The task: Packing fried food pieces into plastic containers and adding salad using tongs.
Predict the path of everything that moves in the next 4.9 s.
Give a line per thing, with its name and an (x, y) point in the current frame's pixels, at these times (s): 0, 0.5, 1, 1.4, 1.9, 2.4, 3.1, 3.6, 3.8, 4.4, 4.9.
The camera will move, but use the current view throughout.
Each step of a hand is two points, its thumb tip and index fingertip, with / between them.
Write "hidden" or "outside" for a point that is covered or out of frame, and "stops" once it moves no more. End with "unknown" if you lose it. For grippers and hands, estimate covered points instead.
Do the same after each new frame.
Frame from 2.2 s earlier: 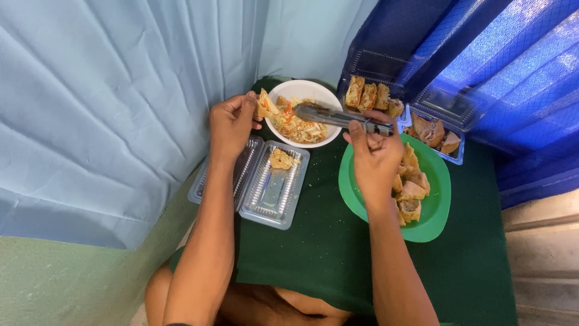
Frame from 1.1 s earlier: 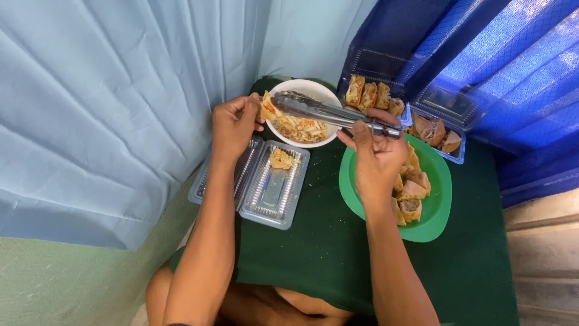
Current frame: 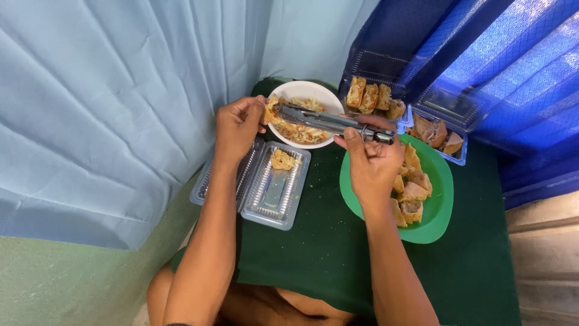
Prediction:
metal tongs: (335, 123) (350, 114) (346, 116) (348, 117) (341, 122) (344, 123) (354, 122) (355, 124) (351, 124) (345, 124) (344, 123)
fried tofu piece: (271, 111) (276, 96) (274, 104) (274, 107) (275, 111) (278, 111) (287, 117) (285, 113) (285, 115) (283, 115) (281, 110)
left hand: (260, 100)/(268, 106) (267, 99)/(265, 103) (286, 118)/(264, 84) (287, 121)/(269, 89) (286, 126)/(279, 95) (288, 127)/(283, 92) (297, 134)/(298, 98) (294, 133)/(289, 94) (294, 133)/(293, 94) (292, 132)/(290, 98) (286, 123)/(281, 92)
right hand: (352, 129)/(361, 122) (373, 123)/(384, 116) (366, 124)/(378, 116) (370, 122)/(380, 116) (359, 127)/(369, 120) (365, 127)/(373, 121) (379, 123)/(377, 122) (378, 125)/(384, 121) (372, 124)/(377, 120) (373, 126)/(368, 125) (369, 125)/(371, 120)

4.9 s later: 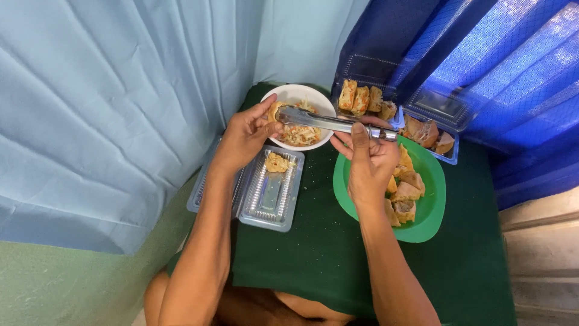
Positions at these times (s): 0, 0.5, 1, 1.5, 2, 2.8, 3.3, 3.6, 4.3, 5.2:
metal tongs: (337, 124) (333, 127) (337, 123) (345, 123) (356, 117) (350, 118) (350, 121) (356, 115) (341, 120) (350, 124)
fried tofu piece: (274, 113) (274, 115) (276, 115) (276, 111) (265, 104) (256, 105) (263, 106) (269, 110) stops
left hand: (279, 125)/(274, 95) (283, 127)/(277, 95) (284, 130)/(280, 97) (280, 124)/(273, 97) (272, 116)/(261, 98) (267, 110)/(250, 91) (265, 114)/(257, 92) (273, 120)/(264, 96) (281, 126)/(274, 99) (276, 120)/(265, 101)
right hand: (361, 124)/(363, 120) (350, 128)/(351, 123) (363, 126)/(359, 124) (367, 128)/(375, 120) (379, 122)/(391, 113) (365, 119)/(374, 115) (356, 117)/(366, 116) (385, 116)/(390, 110) (369, 124)/(379, 116) (360, 122)/(368, 118)

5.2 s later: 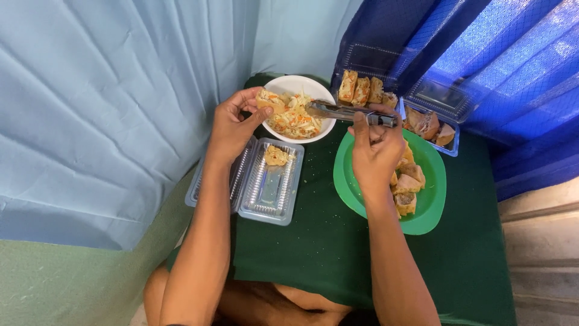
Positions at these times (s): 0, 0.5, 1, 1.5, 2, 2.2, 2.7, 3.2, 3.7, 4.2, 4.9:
metal tongs: (351, 114) (362, 107) (354, 107) (352, 108) (351, 109) (345, 111) (342, 113) (356, 103) (342, 112) (357, 109) (360, 110)
right hand: (361, 112)/(370, 109) (389, 111)/(394, 105) (380, 116)/(388, 111) (378, 113)/(389, 106) (374, 116)/(386, 109) (366, 116)/(378, 107) (362, 119)/(374, 110) (378, 112)/(396, 104) (349, 114)/(366, 110) (365, 114)/(367, 151) (373, 110)/(382, 109)

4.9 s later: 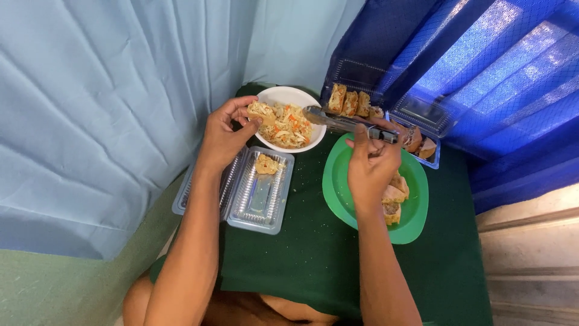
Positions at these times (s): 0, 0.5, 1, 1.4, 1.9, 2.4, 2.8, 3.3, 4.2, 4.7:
metal tongs: (350, 124) (331, 119) (346, 119) (341, 125) (349, 120) (344, 122) (333, 125) (341, 128) (346, 125) (350, 124)
left hand: (261, 124)/(257, 99) (269, 126)/(261, 104) (270, 126)/(261, 104) (268, 123)/(259, 102) (269, 125)/(260, 104) (270, 128)/(264, 106) (271, 131)/(267, 107) (267, 126)/(260, 104) stops
right hand: (362, 125)/(371, 124) (359, 131)/(368, 125) (374, 126)/(383, 122) (348, 128)/(361, 125) (377, 124)/(384, 118) (371, 132)/(377, 126) (358, 130)/(367, 122) (348, 130)/(360, 126) (355, 127)/(369, 123) (364, 122)/(374, 121)

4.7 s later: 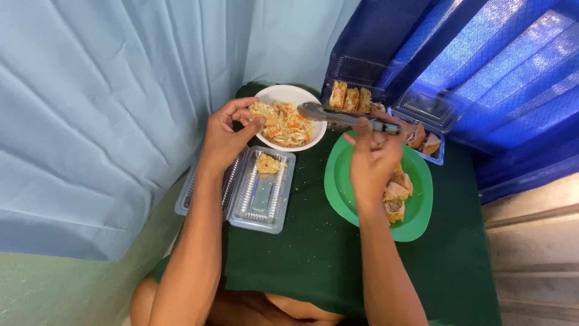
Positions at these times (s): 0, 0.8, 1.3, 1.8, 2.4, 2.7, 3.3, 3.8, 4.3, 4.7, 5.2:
metal tongs: (349, 120) (337, 120) (348, 116) (339, 125) (330, 117) (332, 119) (341, 117) (347, 117) (311, 128) (331, 123) (330, 123)
left hand: (267, 124)/(259, 101) (269, 125)/(260, 103) (267, 124)/(258, 104) (265, 123)/(256, 103) (268, 126)/(260, 105) (268, 125)/(258, 104) (268, 125)/(259, 104) (258, 116)/(249, 102) (257, 114)/(248, 102) stops
right hand: (362, 117)/(373, 116) (367, 131)/(372, 127) (378, 121)/(394, 113) (340, 122)/(352, 115) (359, 125)/(365, 122) (360, 124)/(367, 120) (371, 124)/(375, 122) (352, 122)/(372, 116) (315, 131)/(328, 122) (341, 123)/(351, 119) (336, 129)/(348, 120)

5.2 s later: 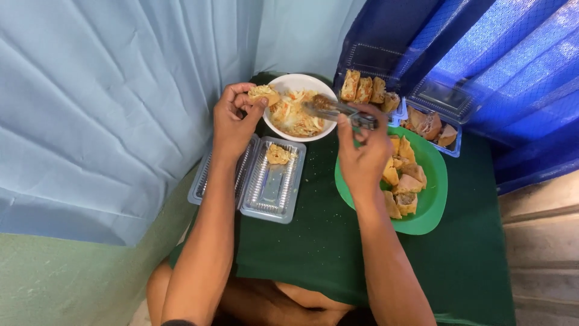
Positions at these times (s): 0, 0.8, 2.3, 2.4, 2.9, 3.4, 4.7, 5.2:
metal tongs: (340, 112) (333, 119) (341, 112) (344, 111) (351, 106) (334, 119) (345, 106) (346, 104)
fried tofu piece: (263, 95) (265, 96) (277, 107) (276, 105) (277, 103) (271, 100) (277, 105) (278, 104)
left hand: (265, 100)/(255, 91) (267, 102)/(257, 91) (281, 119)/(275, 95) (282, 118)/(274, 94) (280, 116)/(272, 93) (275, 111)/(266, 90) (280, 118)/(274, 95) (282, 115)/(272, 96)
right hand: (347, 119)/(359, 109) (336, 121)/(347, 110) (368, 114)/(377, 110) (371, 115)/(380, 111) (383, 116)/(391, 113) (340, 120)/(355, 116) (381, 114)/(386, 111) (384, 114)/(388, 112)

